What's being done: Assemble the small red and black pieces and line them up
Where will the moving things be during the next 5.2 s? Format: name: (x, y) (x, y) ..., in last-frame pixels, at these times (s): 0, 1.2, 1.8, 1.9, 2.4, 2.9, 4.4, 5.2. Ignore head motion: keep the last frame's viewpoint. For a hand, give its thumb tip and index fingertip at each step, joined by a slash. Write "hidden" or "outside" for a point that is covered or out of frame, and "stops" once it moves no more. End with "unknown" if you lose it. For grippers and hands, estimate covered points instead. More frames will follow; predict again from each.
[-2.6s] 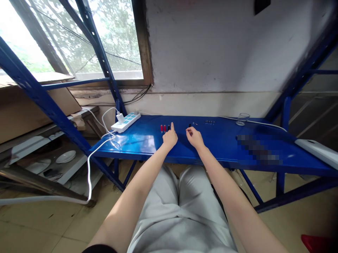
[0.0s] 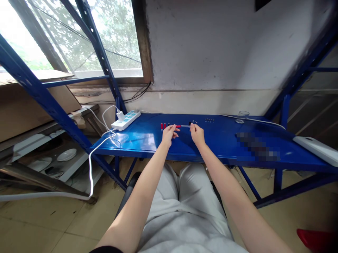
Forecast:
small red piece: (178, 126) (182, 131) (181, 130) (182, 131) (187, 129) (193, 126) (189, 126) (189, 126)
left hand: (176, 125)/(177, 127) (182, 128)/(181, 130) (181, 127)/(180, 130) (181, 127)/(181, 130) (178, 127)/(179, 129) (179, 128)/(179, 131) (179, 128)/(180, 131) (163, 125)/(166, 129)
right hand: (192, 124)/(191, 132) (182, 130)/(181, 132) (181, 133)/(180, 133) (181, 133)/(180, 133) (186, 131)/(187, 131) (192, 129)/(193, 130) stops

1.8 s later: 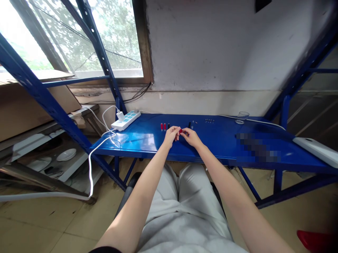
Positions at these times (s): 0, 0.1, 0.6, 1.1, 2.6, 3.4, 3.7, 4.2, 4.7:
small red piece: (181, 131) (182, 131) (187, 129) (192, 126) (189, 126) stops
left hand: (181, 127)/(180, 130) (181, 128)/(181, 130) (178, 128)/(179, 130) (179, 128)/(179, 131) (179, 129)/(180, 132) (163, 126)/(166, 129) (157, 127)/(163, 127) (176, 132)/(169, 120) (172, 130)/(171, 124)
right hand: (181, 133)/(180, 133) (181, 134)/(180, 133) (186, 131)/(187, 131) (192, 129)/(193, 130) (192, 130)/(193, 130) (192, 130)/(193, 131) (198, 126)/(196, 132) (194, 127)/(193, 132) (193, 127)/(193, 133)

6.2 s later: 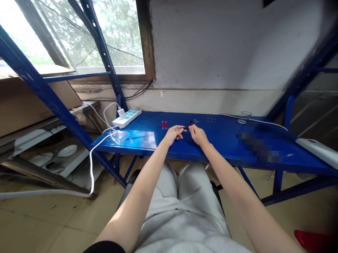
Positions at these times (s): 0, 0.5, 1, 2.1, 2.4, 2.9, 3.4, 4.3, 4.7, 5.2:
left hand: (184, 129)/(185, 127) (183, 128)/(183, 127) (182, 127)/(182, 127) (182, 127)/(181, 128) (181, 126)/(181, 129) (178, 125)/(179, 132) (181, 125)/(181, 132) (179, 124)/(178, 131) (178, 124)/(178, 131) (179, 127)/(180, 129)

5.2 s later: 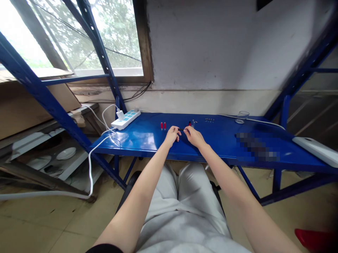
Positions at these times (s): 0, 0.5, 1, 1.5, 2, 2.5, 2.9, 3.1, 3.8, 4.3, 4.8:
left hand: (178, 127)/(179, 129) (177, 127)/(178, 129) (178, 127)/(178, 129) (179, 127)/(179, 130) (177, 126)/(178, 132) (177, 125)/(176, 132) (175, 124)/(175, 132) (175, 124)/(176, 131) (183, 130)/(182, 131) (184, 131)/(184, 130) (186, 133)/(185, 130)

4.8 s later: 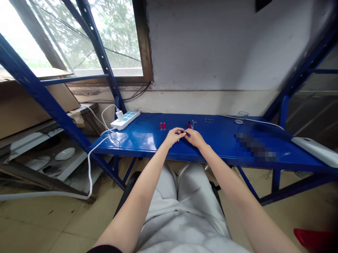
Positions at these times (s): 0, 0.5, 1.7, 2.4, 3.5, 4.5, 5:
small black piece: (185, 133) (193, 129) (190, 129) stops
left hand: (186, 134)/(184, 130) (182, 132)/(182, 131) (182, 132)/(183, 132) (182, 132)/(183, 133) (181, 132)/(183, 133) (175, 130)/(175, 123) (167, 129)/(163, 121)
right hand: (185, 135)/(183, 134) (192, 131)/(193, 132) (190, 130)/(191, 132) (194, 131)/(194, 131) (193, 131)/(193, 132) (197, 129)/(196, 130) (197, 127)/(195, 128)

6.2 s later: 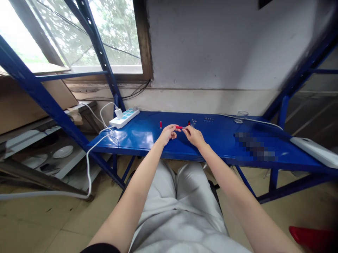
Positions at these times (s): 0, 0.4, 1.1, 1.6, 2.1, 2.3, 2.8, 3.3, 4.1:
small red piece: (179, 128) (180, 129) (179, 129) (181, 130) (183, 132) (184, 132) (193, 130) (192, 129) (190, 129)
left hand: (176, 126)/(178, 127) (177, 127)/(179, 128) (175, 126)/(177, 127) (180, 129)/(180, 129) (181, 132)/(181, 131) (181, 132)/(180, 131) (178, 130)/(178, 130) stops
right hand: (184, 130)/(185, 131) (185, 129)/(185, 130) (184, 131)/(182, 129) (185, 130)/(182, 128) (183, 133)/(181, 133) (183, 134)/(181, 133) (190, 132)/(191, 132) stops

